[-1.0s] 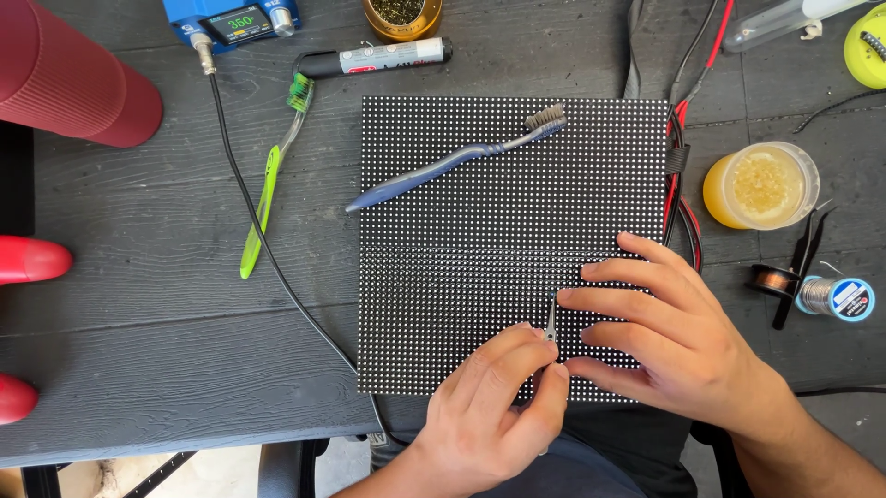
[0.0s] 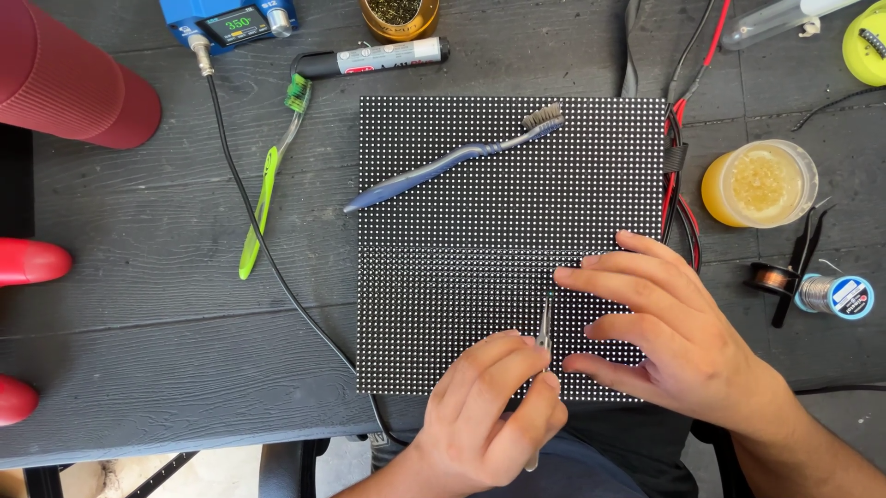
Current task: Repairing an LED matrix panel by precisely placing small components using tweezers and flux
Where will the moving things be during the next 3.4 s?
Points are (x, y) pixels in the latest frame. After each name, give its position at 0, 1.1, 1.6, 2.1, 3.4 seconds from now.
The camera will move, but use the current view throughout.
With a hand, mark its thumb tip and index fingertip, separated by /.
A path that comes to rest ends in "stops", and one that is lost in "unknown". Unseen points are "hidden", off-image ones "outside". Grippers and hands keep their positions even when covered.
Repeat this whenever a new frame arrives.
silver metal tweezers: (543, 368) (555, 368) (556, 368) (558, 370) (500, 439)
left hand: (547, 395)/(549, 380) (568, 368)/(571, 369) (569, 368)/(572, 369) (571, 371)/(575, 373) (494, 431)/(494, 438)
right hand: (563, 364)/(592, 339) (572, 364)/(601, 331) (571, 364)/(600, 330) (572, 364)/(603, 333) (627, 361)/(652, 352)

